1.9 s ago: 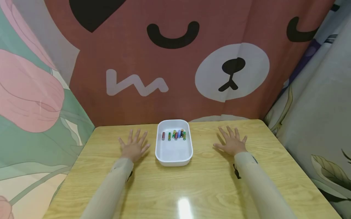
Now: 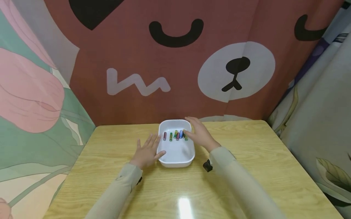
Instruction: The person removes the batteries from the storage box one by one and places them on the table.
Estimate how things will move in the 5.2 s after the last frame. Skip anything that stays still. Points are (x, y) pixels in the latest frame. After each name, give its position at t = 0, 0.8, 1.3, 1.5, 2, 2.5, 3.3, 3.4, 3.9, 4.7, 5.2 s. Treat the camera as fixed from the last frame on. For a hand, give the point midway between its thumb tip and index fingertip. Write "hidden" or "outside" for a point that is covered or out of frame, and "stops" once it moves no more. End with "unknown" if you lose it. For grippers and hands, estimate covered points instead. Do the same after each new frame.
right hand: (186, 124) (173, 125) (166, 126) (166, 128) (168, 132) (165, 136) (166, 140) (165, 140) (166, 137) (168, 135) (170, 135)

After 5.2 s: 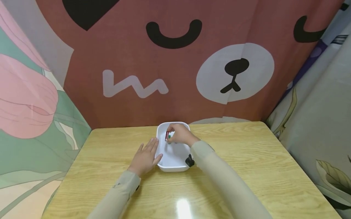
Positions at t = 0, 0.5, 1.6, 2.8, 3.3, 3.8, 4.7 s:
red battery: (167, 136) (172, 135) (186, 138) (196, 143) (195, 147) (194, 150) (194, 151)
right hand: (169, 138) (173, 136) (189, 138) (198, 144) (197, 148) (195, 150) (195, 151)

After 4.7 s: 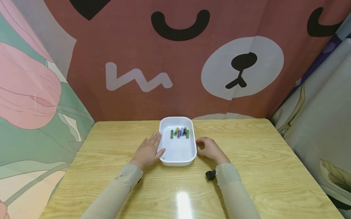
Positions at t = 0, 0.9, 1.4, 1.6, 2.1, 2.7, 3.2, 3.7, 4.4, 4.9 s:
right hand: (197, 147) (198, 147) (197, 148) (198, 148) (200, 140) (192, 132) (186, 129) (180, 124) (172, 125) (173, 128)

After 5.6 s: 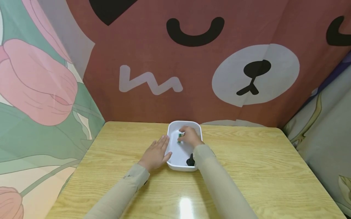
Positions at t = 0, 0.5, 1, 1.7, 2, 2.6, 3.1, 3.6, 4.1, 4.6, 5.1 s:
green and yellow battery: (179, 138) (180, 137) (181, 137) (180, 136) (181, 135) (179, 133) (179, 134) (181, 134) (185, 134) (190, 136) (195, 137)
right hand: (180, 135) (180, 138) (180, 138) (180, 138) (180, 137) (179, 134) (180, 133) (182, 134) (186, 134) (190, 136) (197, 137)

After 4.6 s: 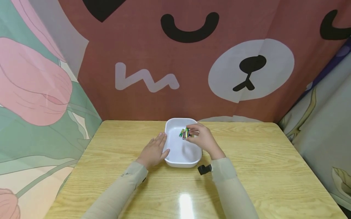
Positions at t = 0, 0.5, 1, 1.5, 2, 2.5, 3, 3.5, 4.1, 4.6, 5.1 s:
green and yellow battery: (186, 133) (192, 134) (199, 135) (204, 137) (206, 141) (207, 145) (206, 148) stops
right hand: (187, 133) (194, 134) (201, 134) (206, 137) (209, 141) (209, 145) (208, 148) stops

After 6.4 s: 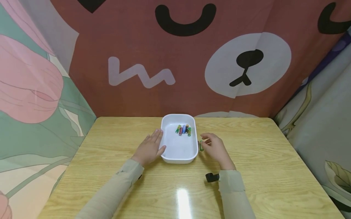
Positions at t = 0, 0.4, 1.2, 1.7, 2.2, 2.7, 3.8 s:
right hand: (203, 138) (201, 136) (191, 126) (185, 121) (181, 120) (180, 120) (179, 125)

